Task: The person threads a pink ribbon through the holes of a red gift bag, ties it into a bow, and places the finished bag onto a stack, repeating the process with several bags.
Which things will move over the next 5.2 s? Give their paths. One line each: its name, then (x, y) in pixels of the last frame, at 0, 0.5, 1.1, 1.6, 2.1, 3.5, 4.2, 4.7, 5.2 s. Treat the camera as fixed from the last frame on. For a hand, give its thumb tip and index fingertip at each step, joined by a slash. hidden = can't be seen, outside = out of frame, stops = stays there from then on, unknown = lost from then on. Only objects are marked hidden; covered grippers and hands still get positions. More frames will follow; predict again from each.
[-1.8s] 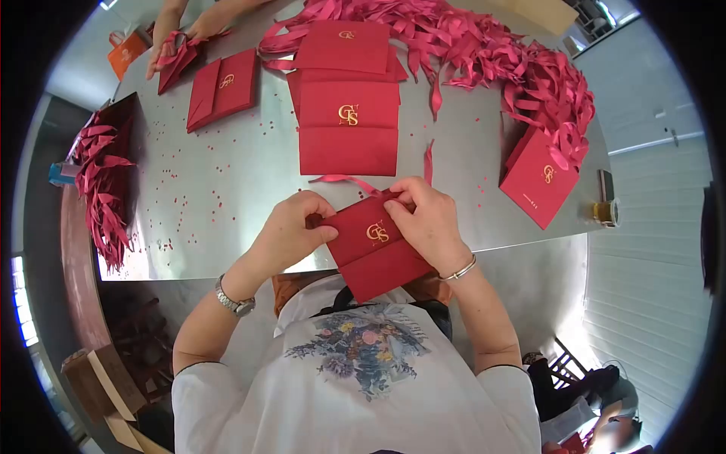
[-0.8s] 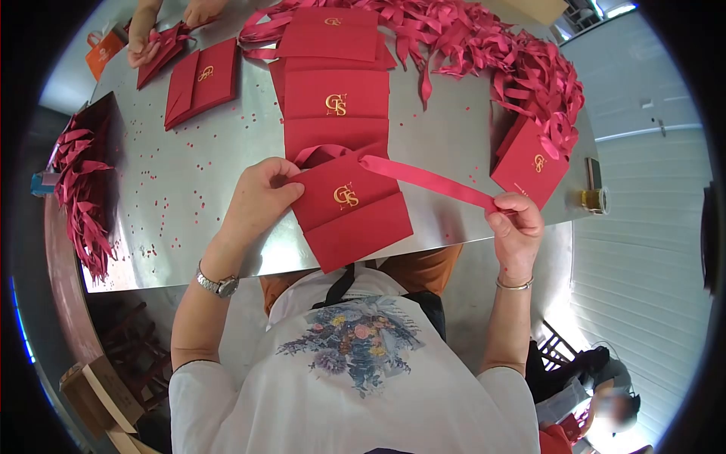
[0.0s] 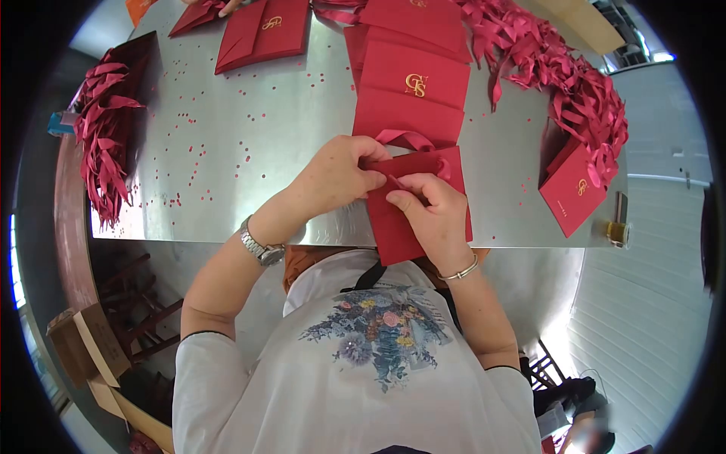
red gift bag with gold logo: (411, 207) (403, 208) (399, 212) (398, 214) (394, 206) (403, 216) (415, 198) (411, 195) (418, 196)
pink satin ribbon: (442, 167) (437, 165) (431, 154) (432, 152) (433, 160) (411, 142) (434, 162) (396, 153) (348, 126)
left hand: (381, 177)/(385, 169) (374, 176)/(378, 173) (371, 171)/(375, 165) (368, 170)/(373, 161) (370, 169)/(378, 166) (372, 167)/(378, 166) (370, 168)/(370, 170) (309, 98)/(317, 89) (423, 147)/(404, 143)
right hand: (392, 195)/(403, 183) (392, 185)/(398, 184) (386, 174)/(395, 179) (387, 175)/(396, 178) (388, 180)/(393, 178) (376, 183)/(398, 170) (412, 229)/(453, 185) (411, 231)/(461, 178) (417, 233)/(457, 187)

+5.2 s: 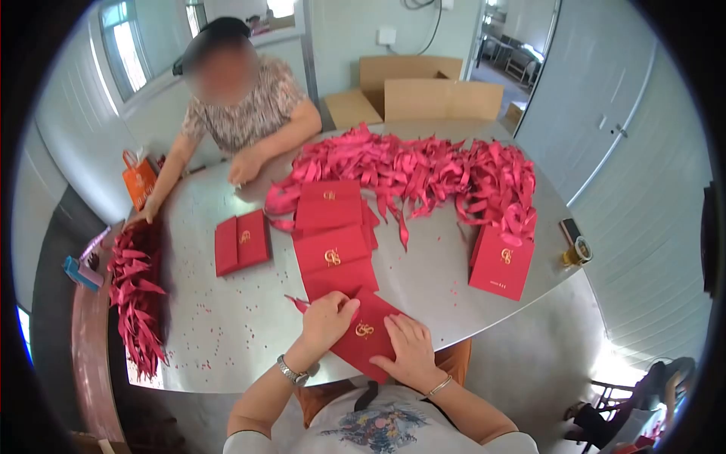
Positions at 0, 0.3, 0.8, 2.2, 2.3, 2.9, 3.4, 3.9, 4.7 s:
red gift bag with gold logo: (364, 335) (364, 336) (364, 335) (376, 349) (383, 322) (356, 322) (355, 327) (352, 327) (349, 347)
pink satin ribbon: (306, 305) (307, 306) (345, 314) (323, 360) (324, 347) (328, 273) (331, 274) (328, 275) (317, 290)
pink satin ribbon: hidden hidden hidden (399, 266) (400, 266) (401, 278) (407, 278) (405, 279) (388, 283)
left hand: (356, 303)/(346, 304) (356, 305)/(348, 300) (332, 297)/(333, 296) (360, 326)/(366, 317) (350, 328)/(356, 316) (337, 311)/(333, 296) (346, 304)/(345, 292) (341, 304)/(341, 289) (331, 311)/(332, 305)
right hand: (373, 359)/(387, 319) (373, 361)/(386, 323) (373, 358)/(385, 322) (422, 274)/(417, 270) (428, 270)/(424, 266) (376, 316)/(374, 303) (361, 297)/(362, 293) (351, 295)/(355, 293) (342, 308)/(346, 306)

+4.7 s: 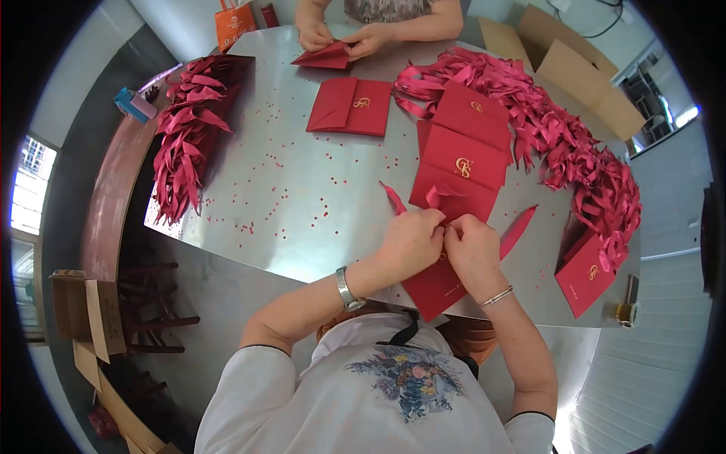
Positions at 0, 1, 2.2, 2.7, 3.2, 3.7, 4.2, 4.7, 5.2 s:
red gift bag with gold logo: (436, 278) (430, 281) (442, 263) (439, 262) (443, 260) (423, 263) (413, 262) (422, 253) (425, 256)
pink satin ribbon: (433, 197) (449, 204) (433, 199) (427, 197) (431, 198) (424, 197) (416, 197) (408, 187) (410, 196)
pink satin ribbon: (513, 234) (516, 236) (485, 249) (503, 253) (475, 238) (460, 231) (450, 223) (443, 206) (445, 216)
left hand: (438, 229)/(441, 222) (448, 240)/(454, 237) (406, 243)/(401, 237) (409, 233)/(401, 226) (412, 233)/(410, 227) (401, 232)/(404, 229) (396, 236)/(400, 230) (394, 232)/(391, 225) (401, 230)/(405, 227)
right hand: (449, 231)/(456, 232) (452, 249)/(463, 241) (499, 278)/(510, 251) (558, 326)/(560, 297) (479, 269)/(475, 261) (418, 242)/(421, 243) (410, 233)/(415, 235) (407, 227)/(409, 222) (405, 243)/(416, 230)

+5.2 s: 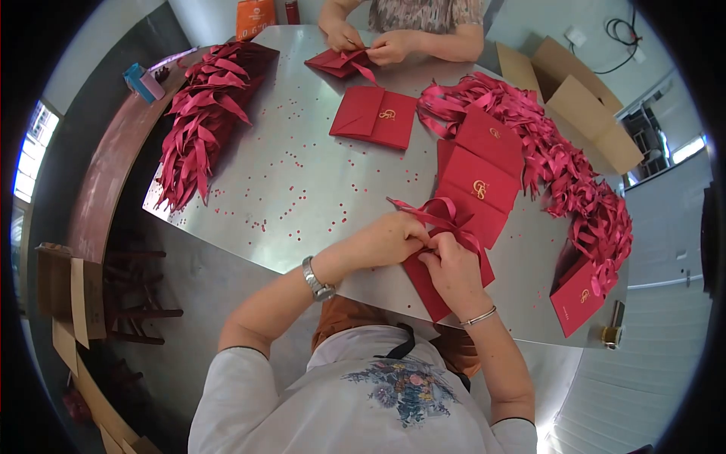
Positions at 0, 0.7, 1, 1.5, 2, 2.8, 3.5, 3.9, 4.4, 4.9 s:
red gift bag with gold logo: (440, 270) (441, 265) (441, 265) (446, 250) (451, 258) (441, 251) (437, 251) (438, 248) (439, 248) (449, 251)
pink satin ribbon: (431, 211) (428, 213) (428, 213) (427, 211) (429, 214) (423, 202) (421, 195) (423, 195) (425, 198) (433, 200)
pink satin ribbon: (463, 234) (462, 238) (462, 238) (469, 235) (469, 238) (427, 232) (422, 230) (424, 229) (421, 227) (437, 234)
left hand: (420, 244)/(423, 241) (412, 254)/(409, 252) (409, 258)/(412, 255) (411, 252)/(415, 249) (410, 250)/(417, 247) (363, 189)/(363, 187) (410, 169)/(411, 170) (385, 223)/(396, 211) (381, 210)/(386, 209) (430, 248)/(418, 235)
right hand: (422, 256)/(434, 245) (422, 263)/(430, 253) (423, 261)/(429, 254) (431, 260)/(434, 257) (432, 272)/(436, 261) (428, 298)/(423, 285) (429, 301)/(423, 287) stops

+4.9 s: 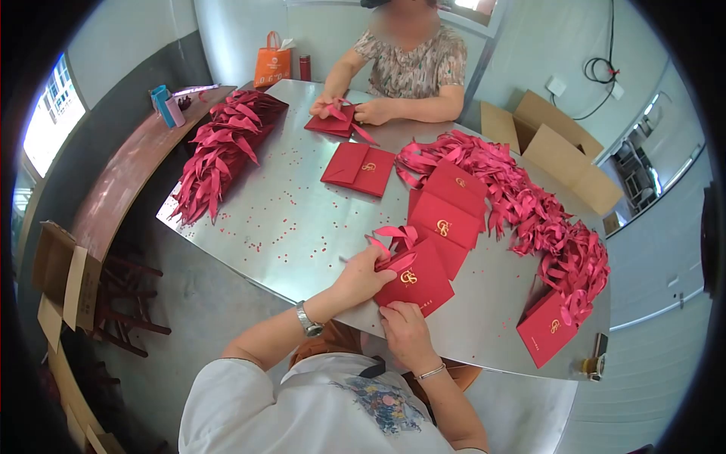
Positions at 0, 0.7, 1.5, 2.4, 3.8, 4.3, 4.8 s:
red gift bag with gold logo: (413, 281) (490, 295) (563, 300) (557, 309) stops
pink satin ribbon: (396, 234) (524, 260) hidden hidden hidden hidden hidden
pink satin ribbon: (398, 262) (512, 283) hidden hidden hidden hidden hidden
red gift bag with gold logo: (441, 233) (441, 233) (441, 233) (424, 270) (397, 300) (398, 309) (397, 318)
left hand: (392, 273)/(383, 263) (426, 285)/(424, 252) (409, 287)/(414, 280) (400, 268)/(397, 242) (411, 271)/(415, 265) (409, 276)/(415, 269) (402, 278)/(407, 285)
right hand: (386, 321)/(384, 310) (523, 324)/(523, 319) (566, 315)/(573, 320) (545, 290)/(549, 280) (425, 276)/(428, 277) (418, 274)/(424, 274) (409, 289)/(417, 284)

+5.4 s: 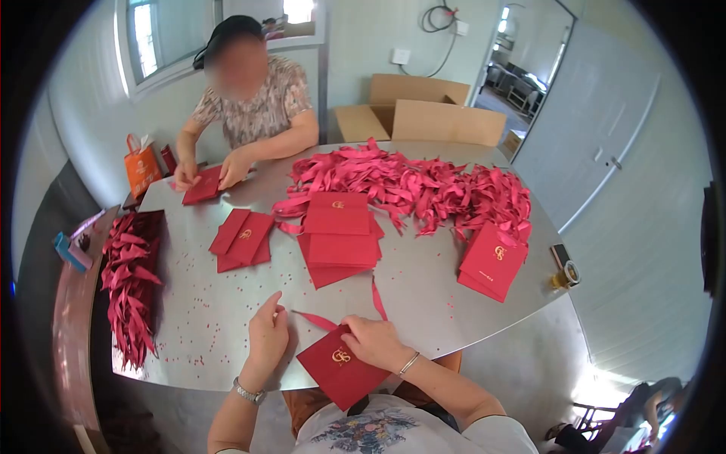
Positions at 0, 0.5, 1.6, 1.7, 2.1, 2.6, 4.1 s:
red gift bag with gold logo: (345, 365) (343, 366) (346, 345) (347, 346) (344, 347) stops
pink satin ribbon: (369, 309) (364, 316) (353, 316) (354, 316) (352, 314) (346, 312) (340, 310)
left hand: (285, 316)/(287, 309) (315, 356)/(306, 352) (324, 331)/(323, 325) (323, 334)/(324, 327) (323, 340)/(324, 334) (323, 340)/(324, 332) (316, 334)/(321, 328)
right hand: (345, 336)/(349, 325) (344, 335)/(345, 323) (343, 332)/(343, 327) (346, 331)/(345, 325) (335, 334)/(337, 331) (327, 333)/(331, 333) (325, 330)/(328, 330)

